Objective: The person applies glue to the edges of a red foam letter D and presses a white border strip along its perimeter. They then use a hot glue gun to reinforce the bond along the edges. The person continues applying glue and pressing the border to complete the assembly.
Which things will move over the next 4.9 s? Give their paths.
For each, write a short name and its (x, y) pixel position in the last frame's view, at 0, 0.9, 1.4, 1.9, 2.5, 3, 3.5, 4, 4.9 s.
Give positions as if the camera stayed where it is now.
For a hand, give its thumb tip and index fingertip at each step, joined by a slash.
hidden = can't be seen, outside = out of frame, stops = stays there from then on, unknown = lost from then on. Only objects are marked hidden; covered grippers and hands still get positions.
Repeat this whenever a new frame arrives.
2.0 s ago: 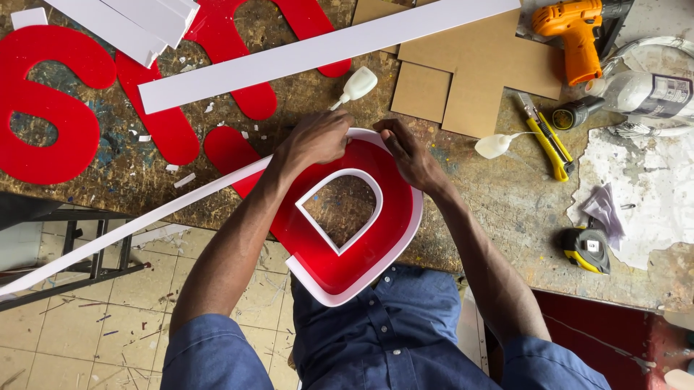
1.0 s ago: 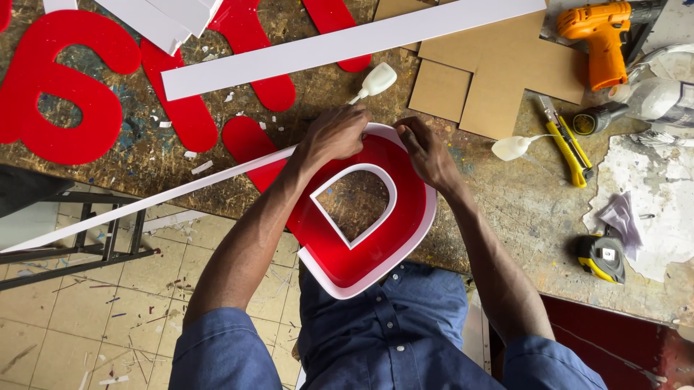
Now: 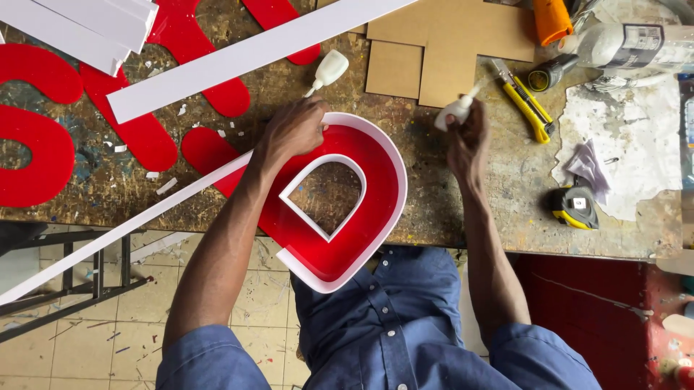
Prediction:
small glue bottle with long thin nozzle: (454, 114) (378, 140) (372, 141) (372, 142) (371, 143) (377, 143) (383, 143) (382, 143) (417, 141)
left hand: (322, 129)/(325, 123) (319, 129)/(316, 132) stops
right hand: (449, 115)/(461, 97) (363, 143)/(379, 128) (356, 144)/(372, 132) (355, 144)/(373, 133) (355, 144)/(370, 135) (364, 143)/(377, 135) (373, 142)/(386, 136) (372, 144)/(385, 136) (406, 133)/(424, 126)

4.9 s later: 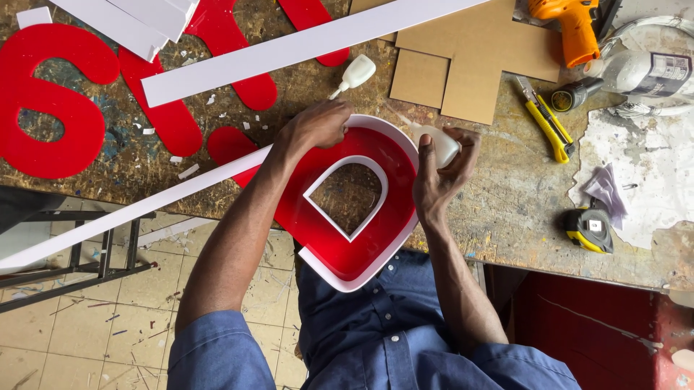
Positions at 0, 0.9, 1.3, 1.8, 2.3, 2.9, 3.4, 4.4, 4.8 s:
long white border strip: (224, 172) (229, 173) (232, 170) (233, 178) (236, 145) (239, 146) (238, 145) (215, 201) (210, 220)
small glue bottle with long thin nozzle: (438, 145) (476, 125) stops
left hand: (347, 133)/(336, 133) (345, 131)/(348, 124) (344, 130)/(347, 124) (350, 130)/(349, 125) (357, 131)/(360, 126) (346, 132)/(357, 126) (348, 131)/(359, 126) (318, 140)/(318, 134) (325, 136)/(324, 129)
right hand: (428, 137)/(446, 132) (463, 125)/(482, 109) (491, 146)/(514, 130) (404, 141)/(404, 132) (415, 145)/(414, 138) (384, 112)/(376, 110) (384, 109)/(371, 112) (377, 108)/(375, 123) (378, 109)/(373, 122)

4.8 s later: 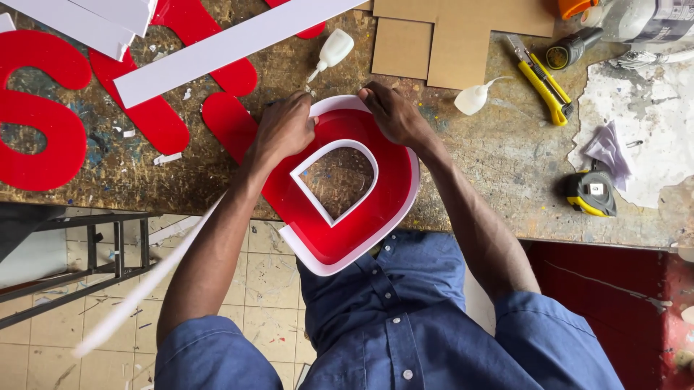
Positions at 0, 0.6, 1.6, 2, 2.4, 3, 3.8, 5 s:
red letter with white inner border: (343, 130) (341, 131) (338, 131) (369, 140) (373, 134) (349, 127) (352, 128) (355, 132)
long white border strip: (203, 221) (211, 218) (189, 276) (235, 225) (241, 181) (220, 168) (221, 163) (226, 162)
small glue bottle with long thin nozzle: (472, 100) (472, 100) (472, 100) (472, 100) (472, 100) (472, 100) (474, 98) (400, 113)
left hand: (311, 123)/(310, 115) (326, 110)/(315, 119) (324, 98)/(315, 123) (364, 106)/(352, 133) (383, 96)/(363, 120) (366, 89)/(346, 114) (366, 95)/(346, 116) (344, 118)/(352, 109)
right hand: (362, 90)/(359, 103) (328, 89)/(324, 88) (344, 110)/(339, 102) (376, 118)/(376, 113) (398, 113)/(396, 108) (375, 108)/(371, 103) (456, 101)/(479, 84) (382, 112)/(400, 101)

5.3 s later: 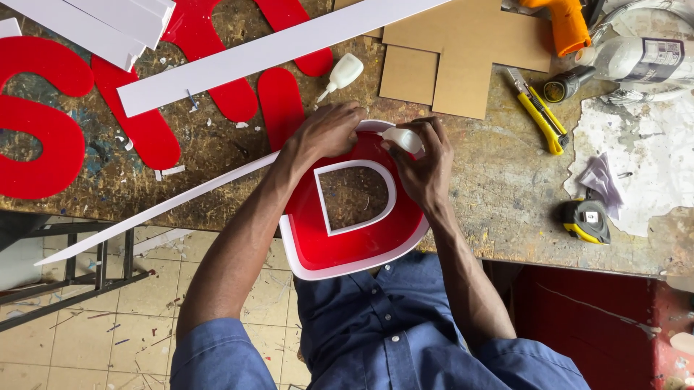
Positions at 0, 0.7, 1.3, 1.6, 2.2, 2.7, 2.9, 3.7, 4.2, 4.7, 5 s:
small glue bottle with long thin nozzle: (403, 140) (399, 144) (409, 145) (413, 148) (457, 135) (445, 134) (448, 124) (487, 131) stops
right hand: (383, 140)/(400, 126) (379, 144)/(398, 132) (392, 139)/(408, 133) (400, 141)/(415, 138) (447, 126)/(469, 126) (426, 126)/(446, 113) (427, 124)/(447, 104) (415, 128)/(413, 118) (369, 135)/(370, 111) (371, 139)/(364, 101) (359, 132)/(378, 95)

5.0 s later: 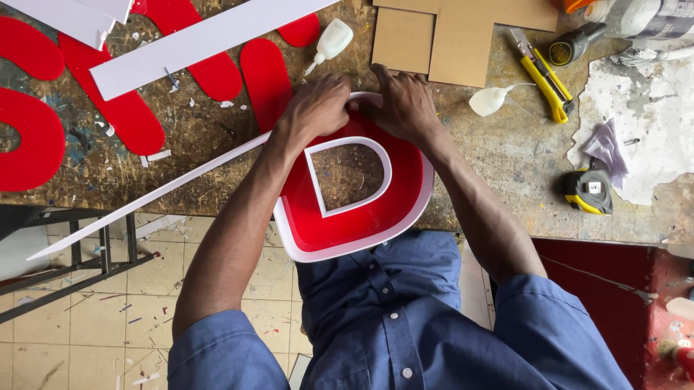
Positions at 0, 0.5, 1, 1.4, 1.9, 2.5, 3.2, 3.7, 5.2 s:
red letter with white inner border: (350, 128) (351, 127) (351, 128) (349, 128) (348, 127) (348, 127) (346, 128) (348, 126) (365, 107)
long white border strip: (220, 160) (220, 159) (221, 158) (219, 159) (209, 150) (208, 150) (193, 149) (196, 152) (275, 165)
small glue bottle with long thin nozzle: (488, 101) (488, 101) (488, 101) (488, 101) (488, 101) (488, 101) (488, 101) (488, 101) (419, 78)
left hand: (339, 104)/(343, 97) (346, 106)/(345, 98) (333, 102)/(339, 101) (345, 105)/(344, 99) (320, 118)/(319, 109) (336, 96)/(319, 114) (322, 103)/(284, 114) (316, 104)/(289, 124) (335, 94)/(303, 115)
right hand: (352, 107)/(371, 66) (362, 86)/(353, 74) (362, 84)/(387, 107) (359, 89)/(351, 80) (358, 86)/(348, 93) (360, 86)/(349, 95) (360, 87)/(350, 88) (507, 110)/(526, 101) (410, 90)/(424, 67)

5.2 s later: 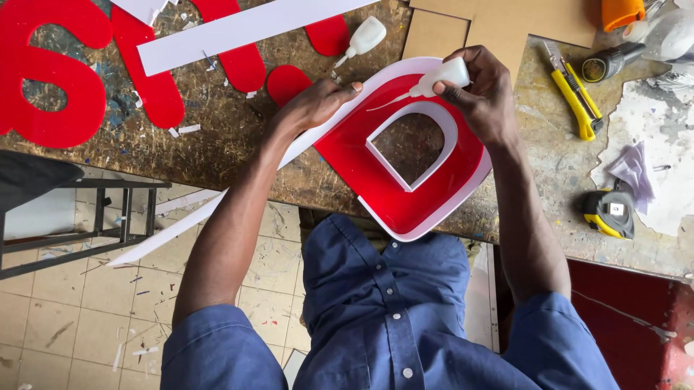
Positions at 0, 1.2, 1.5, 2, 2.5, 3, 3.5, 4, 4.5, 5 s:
red letter with white inner border: (388, 102) (379, 112) (379, 112) (379, 105) (388, 100) (383, 102) (386, 99) (383, 98) (379, 106) (378, 106)
small glue bottle with long thin nozzle: (445, 77) (404, 82) (406, 81) (412, 76) (424, 68) (409, 78) (509, 43) (493, 43) stops
left hand: (360, 86)/(327, 104) (358, 78)/(349, 105) (357, 79)/(330, 102) (358, 79)/(326, 96) (356, 89)/(333, 117) (361, 89)/(335, 115) (364, 84)/(328, 103) stops
right hand: (434, 86)/(450, 66) (388, 87)/(405, 81) (389, 85)/(409, 79) (397, 80)/(418, 72) (408, 70)/(428, 65) (393, 84)/(410, 70) (485, 54)/(511, 28) (521, 64)/(527, 38) (367, 65)/(395, 80) (343, 69)/(358, 80)

